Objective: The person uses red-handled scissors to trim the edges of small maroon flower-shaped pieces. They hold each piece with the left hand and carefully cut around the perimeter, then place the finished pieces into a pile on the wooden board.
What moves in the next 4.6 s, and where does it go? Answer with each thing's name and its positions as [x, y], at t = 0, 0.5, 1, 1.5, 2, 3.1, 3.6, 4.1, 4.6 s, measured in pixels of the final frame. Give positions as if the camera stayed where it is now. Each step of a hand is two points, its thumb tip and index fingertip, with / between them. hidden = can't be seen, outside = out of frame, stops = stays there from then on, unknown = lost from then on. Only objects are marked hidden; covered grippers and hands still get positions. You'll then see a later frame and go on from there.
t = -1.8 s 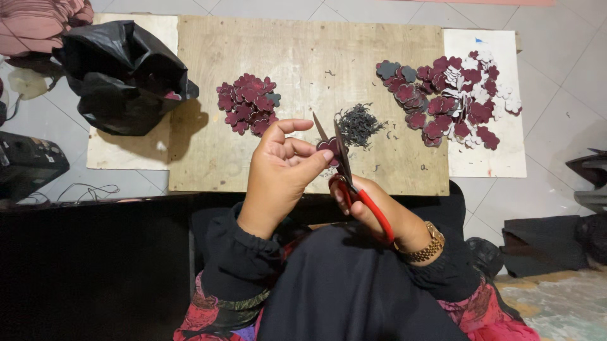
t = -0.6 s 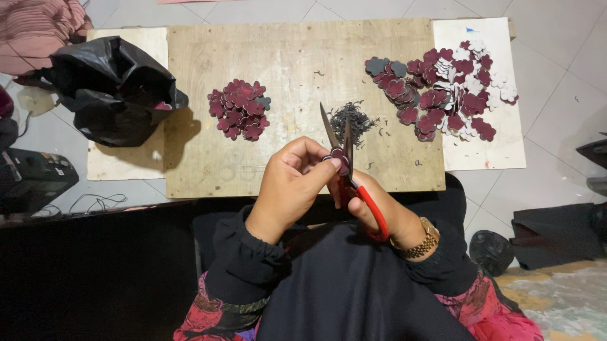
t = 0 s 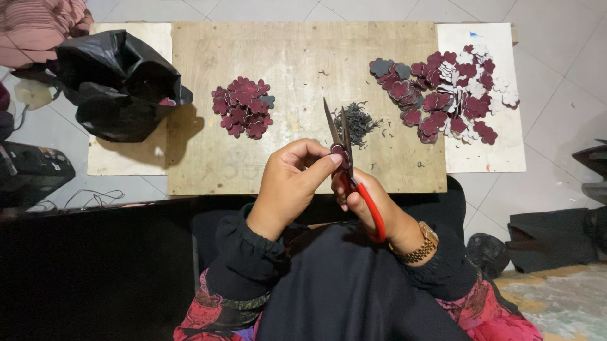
red-handled scissors: [350, 173] [348, 174] [349, 174] [344, 172] [345, 174] [344, 175] [339, 174] [335, 176] [337, 179]
maroon flower-shaped piece: [339, 157] [332, 155] [328, 156] [320, 153] [309, 150] [322, 147] [317, 146] [308, 145] [315, 144]
left hand: [335, 159]/[333, 161] [328, 156]/[327, 155] [323, 153]/[322, 149] [315, 149]/[314, 148] [309, 150]/[310, 144] [326, 151]/[322, 144] [316, 147]/[313, 135] [311, 149]/[305, 133] [312, 150]/[306, 131]
right hand: [355, 199]/[338, 193] [352, 198]/[342, 198] [352, 194]/[345, 198] [343, 192]/[343, 199] [348, 195]/[338, 198] [344, 195]/[329, 191] [340, 194]/[331, 195] [334, 196]/[329, 200] [340, 207]/[326, 197]

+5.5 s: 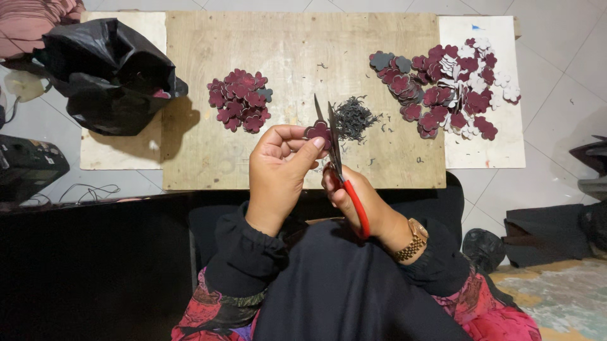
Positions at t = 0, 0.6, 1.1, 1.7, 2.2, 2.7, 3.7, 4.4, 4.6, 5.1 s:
maroon flower-shaped piece: [319, 135] [314, 137] [321, 150] [323, 152] [320, 156] [322, 155] [313, 149] [316, 156] [313, 155] [305, 153]
left hand: [317, 141]/[308, 133] [313, 143]/[302, 131] [317, 154]/[311, 150] [317, 153]/[317, 151] [317, 159]/[317, 160] [318, 156]/[318, 159] [307, 145]/[309, 141] [310, 150]/[312, 149] [307, 150]/[308, 147] [304, 152]/[309, 137]
right hand: [338, 195]/[331, 192] [341, 199]/[330, 192] [348, 206]/[327, 197] [349, 201]/[318, 187] [341, 201]/[322, 196] [336, 198]/[325, 192] [330, 188]/[331, 193] [334, 195]/[330, 192] [333, 193]/[328, 192] [334, 187]/[330, 191]

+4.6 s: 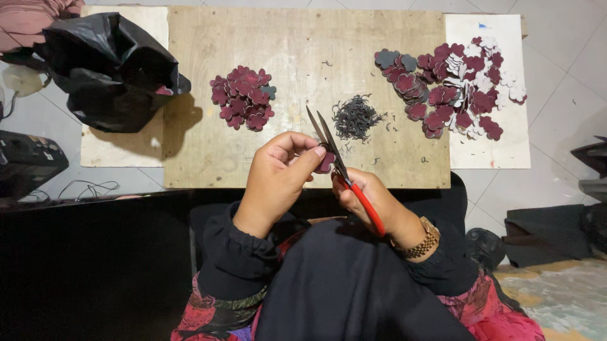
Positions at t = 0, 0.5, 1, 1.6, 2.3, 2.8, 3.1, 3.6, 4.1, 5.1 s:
maroon flower-shaped piece: [324, 157] [317, 155] [319, 152] [315, 148] [315, 149] [314, 146] [312, 143] [312, 143] [315, 142] [323, 152]
left hand: [318, 152]/[319, 149] [316, 154]/[320, 139] [316, 149]/[312, 142] [315, 149]/[313, 139] [316, 150]/[303, 121] [316, 148]/[307, 136] [313, 148]/[309, 135] [315, 150]/[301, 125] [312, 148]/[289, 114] [320, 158]/[302, 128]
right hand: [345, 196]/[338, 194] [346, 189]/[339, 192] [341, 199]/[332, 193] [336, 188]/[335, 194] [341, 206]/[323, 188] [342, 199]/[328, 190] [340, 198]/[333, 195] [340, 198]/[334, 195] [346, 204]/[332, 197] [349, 212]/[330, 197]

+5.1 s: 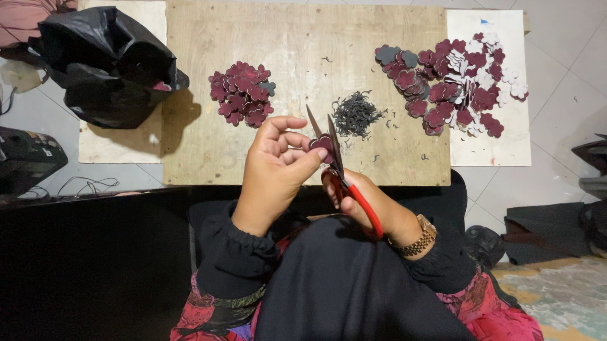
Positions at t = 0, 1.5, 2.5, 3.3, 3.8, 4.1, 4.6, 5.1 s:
maroon flower-shaped piece: [322, 148] [336, 154] [324, 148] [310, 142] [318, 142] [319, 141] [317, 140] [311, 141]
left hand: [319, 153]/[301, 123] [334, 156]/[330, 159] [318, 146]/[317, 143] [310, 142]/[313, 134] [319, 143]/[316, 138] [319, 143]/[316, 139] [316, 140]/[315, 134] [312, 144]/[309, 136]
right hand: [348, 207]/[329, 193] [352, 198]/[334, 188] [346, 191]/[341, 192] [342, 199]/[331, 188] [339, 196]/[328, 185] [340, 193]/[330, 187] [340, 189]/[334, 190] [345, 201]/[332, 195]

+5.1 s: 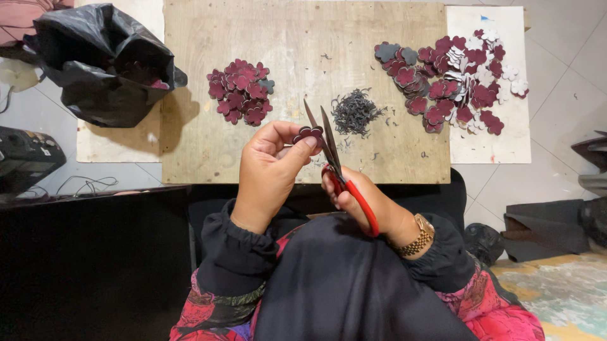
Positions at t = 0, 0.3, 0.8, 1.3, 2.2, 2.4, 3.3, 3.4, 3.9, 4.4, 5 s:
maroon flower-shaped piece: [308, 138] [309, 141] [306, 141] [313, 142] [324, 158] [323, 158] [324, 151] [323, 150] [319, 152] [317, 150] [308, 154]
left hand: [309, 142]/[306, 134] [313, 145]/[304, 135] [309, 145]/[296, 126] [311, 147]/[295, 122] [321, 156]/[319, 155] [320, 155]/[318, 156] [320, 151]/[321, 146] [319, 149]/[320, 145] [313, 146]/[316, 146] [315, 148]/[316, 143] [309, 161]/[308, 141]
right hand: [342, 198]/[330, 193] [339, 198]/[332, 191] [342, 196]/[337, 195] [343, 200]/[334, 194] [355, 201]/[325, 192] [351, 202]/[326, 193] [346, 192]/[335, 192] [345, 191]/[336, 192] [341, 197]/[332, 193] [336, 184]/[334, 192] [344, 200]/[320, 194]

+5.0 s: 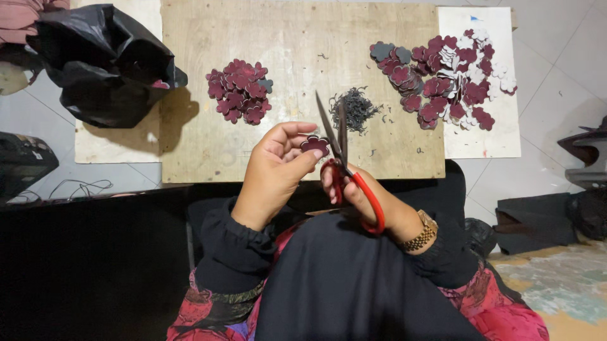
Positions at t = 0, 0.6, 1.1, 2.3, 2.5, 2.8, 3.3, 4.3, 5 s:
red-handled scissors: [344, 164] [350, 147] [349, 139] [344, 151] [344, 144] [347, 136] [361, 133] [371, 125] [389, 124]
maroon flower-shaped piece: [315, 147] [313, 147] [319, 156] [245, 119] hidden hidden hidden hidden hidden
left hand: [316, 154]/[314, 135] [303, 149]/[306, 127] [307, 159]/[315, 141] [240, 121]/[236, 118] [225, 92]/[223, 91] [228, 106]/[214, 97] [239, 110]/[228, 102] [251, 108]/[244, 99] [320, 140]/[305, 104]
right hand: [351, 189]/[325, 186] [342, 165]/[333, 179] [329, 157]/[328, 165] [337, 163]/[338, 168] [335, 155]/[337, 164] [341, 142]/[340, 159] [345, 145]/[344, 155] [350, 140]/[349, 149] [383, 129]/[374, 145]

